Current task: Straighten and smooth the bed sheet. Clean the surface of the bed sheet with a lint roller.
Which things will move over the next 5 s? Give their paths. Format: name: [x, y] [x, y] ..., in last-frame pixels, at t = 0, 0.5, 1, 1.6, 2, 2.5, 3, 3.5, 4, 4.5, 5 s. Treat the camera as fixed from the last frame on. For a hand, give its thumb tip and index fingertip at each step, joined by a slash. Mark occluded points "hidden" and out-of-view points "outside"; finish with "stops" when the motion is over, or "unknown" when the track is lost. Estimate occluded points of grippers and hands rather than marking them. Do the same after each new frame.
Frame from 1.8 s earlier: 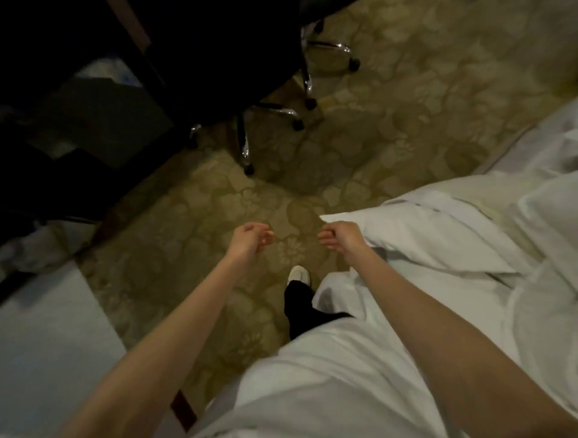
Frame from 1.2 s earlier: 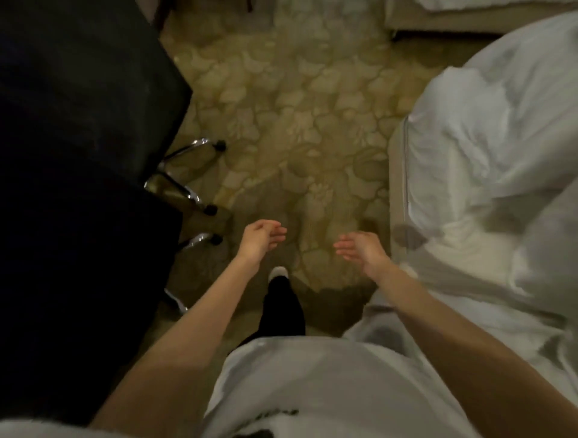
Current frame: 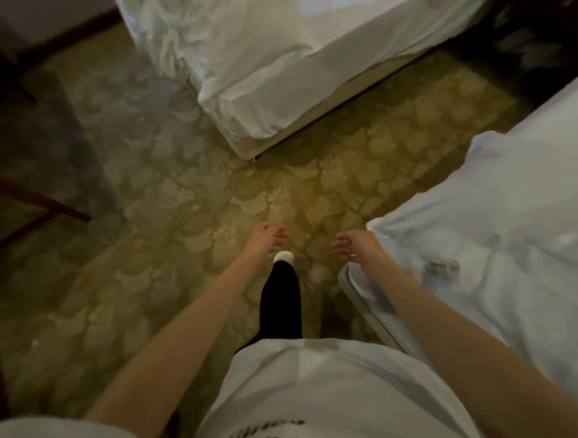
left hand: [278, 224]/[287, 230] [361, 97]/[363, 106] [489, 29]/[490, 39] outside outside outside outside outside outside outside outside
right hand: [341, 237]/[335, 239] [394, 131]/[389, 131] [526, 68]/[525, 61] outside outside outside outside outside outside outside outside

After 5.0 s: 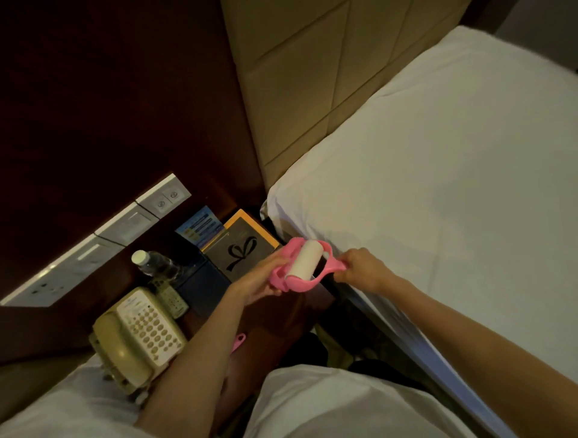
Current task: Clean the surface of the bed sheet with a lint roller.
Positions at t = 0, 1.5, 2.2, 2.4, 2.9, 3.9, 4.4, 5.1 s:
pink lint roller: [318, 264] [414, 264] [548, 332] [558, 332] [546, 293] outside outside outside
pink lint roller cover: [284, 262] [292, 289] [318, 291] [318, 291] hidden hidden hidden hidden
left hand: [291, 262]/[292, 253] [321, 257]/[319, 250] [465, 279]/[456, 276] [474, 281]/[464, 277] [462, 243]/[454, 241] [503, 179]/[499, 177] [514, 171]/[517, 161] [509, 160]/[507, 149]
right hand: [337, 279]/[344, 279] [419, 284]/[418, 289] [563, 358]/[550, 348] [573, 357]/[562, 348] [547, 304]/[542, 304] outside outside outside

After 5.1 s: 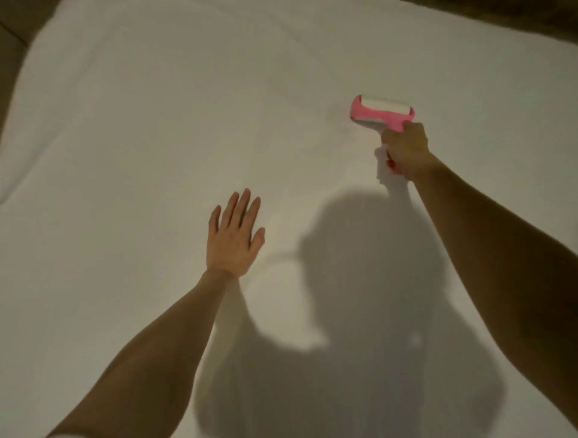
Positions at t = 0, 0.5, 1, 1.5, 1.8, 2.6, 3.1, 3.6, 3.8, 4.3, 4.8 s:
pink lint roller: [386, 115] [388, 80] [396, 98] [421, 199] [434, 270] [456, 411] [453, 364] [447, 228] [446, 192] [442, 104] [442, 84]
left hand: [258, 229]/[252, 201] [256, 231]/[252, 201] [256, 228]/[251, 200] [256, 229]/[252, 202] [298, 304]/[296, 275] [339, 391]/[338, 354] [347, 357]/[341, 322] [348, 254]/[345, 225] [351, 221]/[344, 187] [340, 211]/[341, 182] [335, 210]/[339, 182]
right hand: [390, 136]/[387, 135] [398, 101]/[394, 101] [412, 117]/[407, 119] [432, 219]/[432, 217] [443, 294]/[443, 286] outside/[465, 429] [458, 398]/[460, 379] [452, 254]/[455, 241] [450, 219]/[454, 206] [442, 131]/[446, 122] [444, 111]/[446, 104]

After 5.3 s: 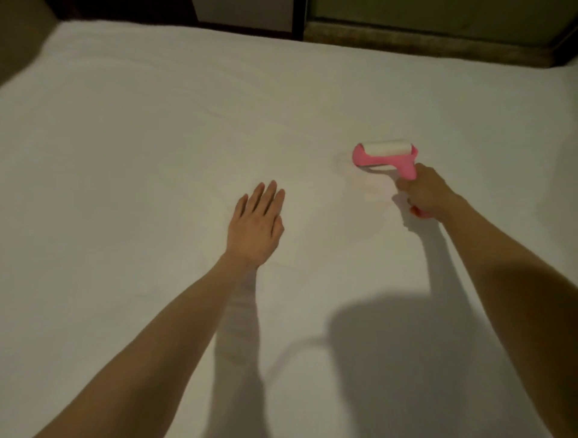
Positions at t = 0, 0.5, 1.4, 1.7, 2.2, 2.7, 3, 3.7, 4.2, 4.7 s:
pink lint roller: [391, 158] [425, 255] outside outside [490, 409] [467, 255] [460, 192] [452, 124] [460, 160] [479, 243]
left hand: [277, 217]/[277, 194] [278, 311]/[278, 275] outside/[319, 391] outside/[322, 395] [352, 434]/[345, 376] [352, 296]/[349, 261] [351, 275]/[350, 242] [346, 274]/[345, 244] [348, 272]/[347, 243] [375, 335]/[372, 301]
right hand: [397, 183]/[399, 175] [437, 289]/[440, 277] outside outside outside [469, 287]/[474, 279] [467, 222]/[470, 214] [456, 149]/[464, 138] [466, 188]/[470, 181] [480, 280]/[486, 274]

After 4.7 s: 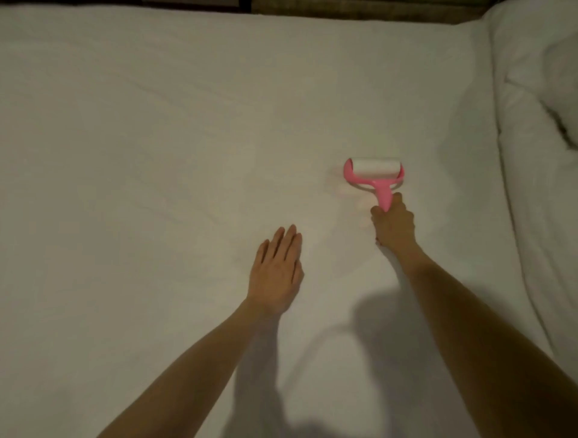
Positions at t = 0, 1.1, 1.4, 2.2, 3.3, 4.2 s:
pink lint roller: [377, 179] [421, 437] outside [187, 371] [77, 112] [64, 68]
left hand: [296, 264]/[295, 238] outside/[192, 415] outside/[172, 422] outside [40, 234]/[15, 214] [46, 233]/[26, 215]
right hand: [379, 209]/[387, 205] outside outside [203, 415]/[216, 401] [81, 131]/[106, 123] [78, 88]/[96, 79]

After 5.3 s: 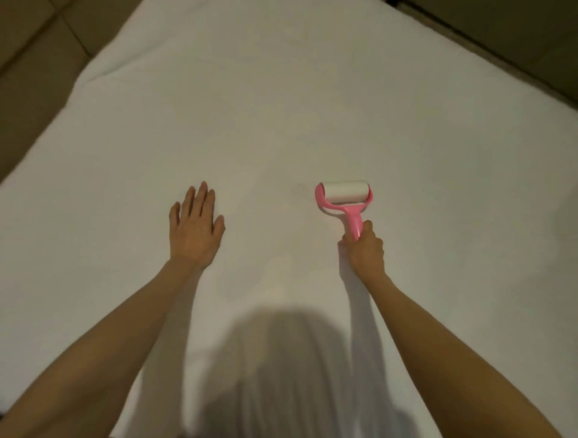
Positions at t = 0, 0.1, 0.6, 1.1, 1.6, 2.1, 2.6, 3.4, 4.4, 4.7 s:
pink lint roller: [348, 203] [351, 216] [369, 233] [304, 317] [158, 289] outside [42, 269] [297, 298] [178, 179] [120, 134]
left hand: [217, 217]/[208, 193] [219, 233]/[211, 209] [205, 284]/[198, 255] [169, 328]/[156, 298] [74, 336]/[44, 318] [30, 333]/[2, 325] [32, 333]/outside [153, 320]/[149, 291] [125, 256]/[109, 234] [124, 259]/[110, 235]
right hand: [348, 235]/[357, 234] [354, 250]/[362, 249] [378, 268]/[381, 271] [339, 335]/[341, 321] [192, 303]/[200, 285] [17, 267]/[23, 254] [88, 278]/[92, 260] [324, 331]/[333, 324] [199, 199]/[213, 191] [143, 153]/[158, 146]

